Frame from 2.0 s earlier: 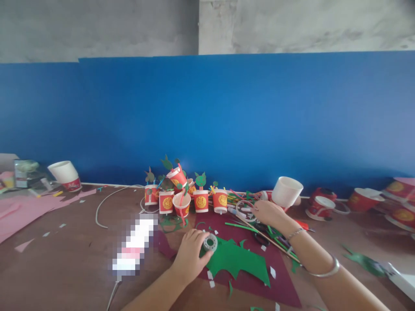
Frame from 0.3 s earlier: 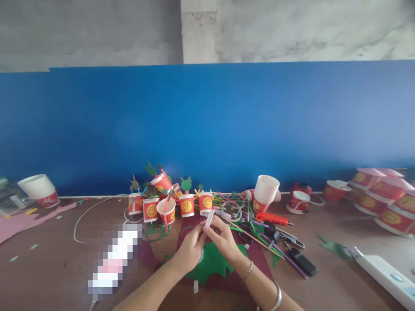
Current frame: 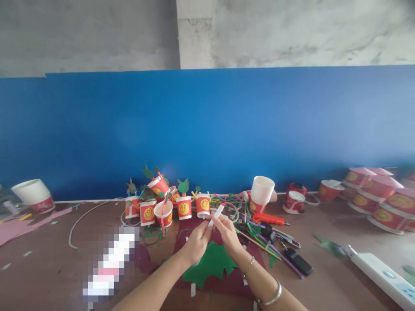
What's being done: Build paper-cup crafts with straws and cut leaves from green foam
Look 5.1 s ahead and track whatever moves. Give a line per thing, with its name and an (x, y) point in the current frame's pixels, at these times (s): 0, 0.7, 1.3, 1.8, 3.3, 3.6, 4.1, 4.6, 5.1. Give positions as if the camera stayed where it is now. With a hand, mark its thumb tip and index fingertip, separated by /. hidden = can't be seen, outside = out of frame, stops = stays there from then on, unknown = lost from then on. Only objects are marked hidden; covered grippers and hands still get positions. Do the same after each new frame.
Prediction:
white marker with red end: (217, 214) (237, 209) (232, 214) (212, 231) (212, 231) (214, 231) (215, 230) (217, 228) (215, 221)
left hand: (214, 226)/(217, 230) (211, 218)/(217, 216) (201, 238)/(200, 224) (194, 264)/(192, 234) (195, 266)/(199, 245) (204, 283)/(202, 252) (212, 294)/(204, 254) stops
right hand: (213, 216)/(207, 220) (240, 207)/(235, 209) (229, 214)/(227, 213) (211, 238)/(206, 236) (213, 240)/(206, 235) (212, 239)/(207, 234) (212, 238)/(209, 233) (211, 231)/(208, 228) (211, 216)/(210, 224)

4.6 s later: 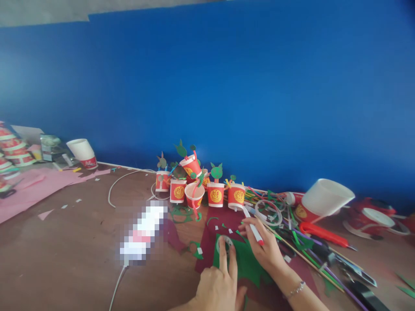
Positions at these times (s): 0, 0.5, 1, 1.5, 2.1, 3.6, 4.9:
white marker with red end: (254, 227) (253, 219) (217, 220) (213, 223) (220, 220) (248, 286) (196, 261)
left hand: (240, 291)/(232, 247) (240, 290)/(233, 247) (242, 290)/(235, 247) (244, 291)/(235, 248) (243, 291)/(232, 248) (223, 249)/(222, 254) (224, 245)/(230, 250)
right hand: (247, 228)/(242, 223) (250, 213)/(245, 220) (212, 210)/(217, 221) (208, 214)/(214, 224) (216, 210)/(219, 219) (239, 280)/(234, 279) (205, 263)/(203, 255)

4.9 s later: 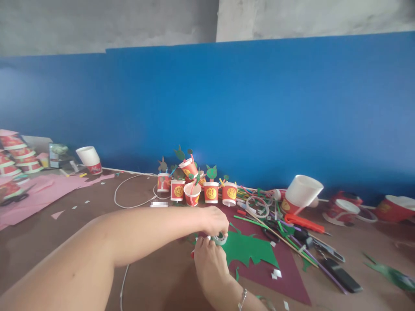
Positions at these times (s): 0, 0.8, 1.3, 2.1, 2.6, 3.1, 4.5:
small clear tape roll: (220, 237) (220, 237) (220, 238) (221, 233) (221, 237) (221, 242) (228, 228)
white marker with red end: (195, 251) (221, 262) (239, 248) (250, 230) (213, 215) (207, 222) (238, 217)
green foam sheet: (244, 248) (244, 248) (244, 248) (244, 248) (244, 248) (244, 248) (231, 250)
left hand: (218, 235)/(224, 239) (217, 233)/(221, 241) (216, 233)/(223, 241) (226, 253)/(221, 245) (221, 256)/(227, 235) (226, 256)/(230, 240) (211, 226)/(219, 222)
right hand: (203, 252)/(201, 246) (222, 262)/(212, 258) (234, 248)/(230, 250) (247, 222)/(244, 231) (207, 207)/(214, 220) (202, 214)/(207, 221) (231, 234)/(227, 223)

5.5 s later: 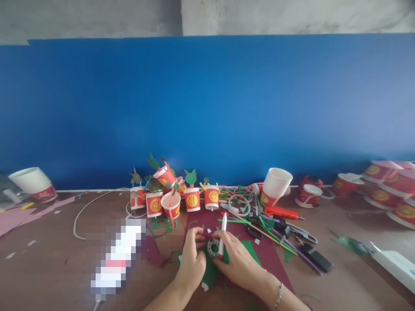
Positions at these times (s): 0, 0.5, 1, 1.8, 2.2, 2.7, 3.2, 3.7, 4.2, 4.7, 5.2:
white marker with red end: (222, 234) (228, 236) (236, 232) (241, 234) (241, 234) (240, 235) (231, 241) (225, 239) (215, 228) (207, 231) (225, 250)
green foam sheet: (216, 263) (220, 258) stops
left hand: (198, 255)/(202, 233) (214, 263)/(213, 231) (211, 257)/(211, 230) (213, 254)/(210, 228) (212, 253)/(210, 228) (213, 254)/(211, 228) (213, 255)/(210, 227) (214, 254)/(209, 227) stops
right hand: (222, 260)/(212, 240) (234, 261)/(219, 237) (236, 244)/(227, 235) (238, 231)/(235, 233) (238, 231)/(235, 234) (237, 231)/(235, 236) (224, 238)/(223, 247) (222, 234)/(223, 245) (214, 226)/(219, 238) (212, 237)/(211, 240) (220, 248)/(219, 254)

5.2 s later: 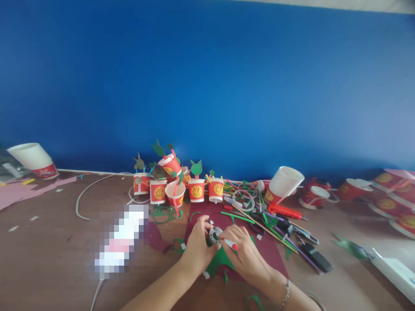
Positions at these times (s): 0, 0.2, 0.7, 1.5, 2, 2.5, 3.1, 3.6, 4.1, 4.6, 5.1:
small clear tape roll: (215, 235) (216, 236) (216, 236) (225, 239) (224, 238) (225, 237) (225, 237) (225, 237) (225, 238) (224, 237) (221, 238)
white marker with red end: (227, 243) (231, 238) (235, 222) (238, 221) (238, 221) (242, 225) (238, 231) (237, 231) (234, 227) (223, 220) (225, 241)
green foam sheet: (222, 258) (222, 258) (222, 258) (242, 250) (236, 254) stops
left hand: (216, 246)/(209, 219) (216, 244)/(210, 219) (213, 246)/(209, 219) (221, 247)/(218, 218) (222, 245)/(218, 217) (222, 246)/(218, 218) (223, 246)/(219, 218) (223, 246)/(219, 218) (223, 245)/(218, 215) (225, 245)/(219, 215) (218, 243)/(220, 213)
right hand: (223, 240)/(221, 246) (225, 235)/(221, 241) (236, 215)/(232, 224) (242, 216)/(237, 219) (241, 216)/(237, 219) (243, 218)/(240, 224) (237, 224)/(238, 235) (235, 225)/(234, 235) (231, 220)/(232, 232) (224, 219)/(228, 231) (226, 239)/(225, 242)

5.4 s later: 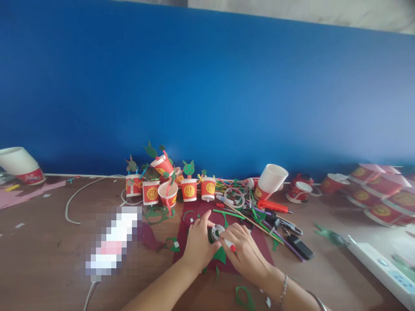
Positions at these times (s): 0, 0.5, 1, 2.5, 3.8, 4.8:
small clear tape roll: (217, 232) (219, 233) (212, 227) (198, 216) stops
white marker with red end: (228, 244) (231, 230) (237, 221) (235, 228) (233, 230) (232, 226)
left hand: (215, 241)/(211, 212) (217, 242)/(211, 213) (214, 233)/(206, 209) (201, 218)/(192, 205) stops
right hand: (224, 240)/(221, 244) (228, 227)/(226, 235) (240, 213)/(236, 219) (223, 223)/(228, 229) (223, 224)/(229, 232) (222, 219)/(227, 228)

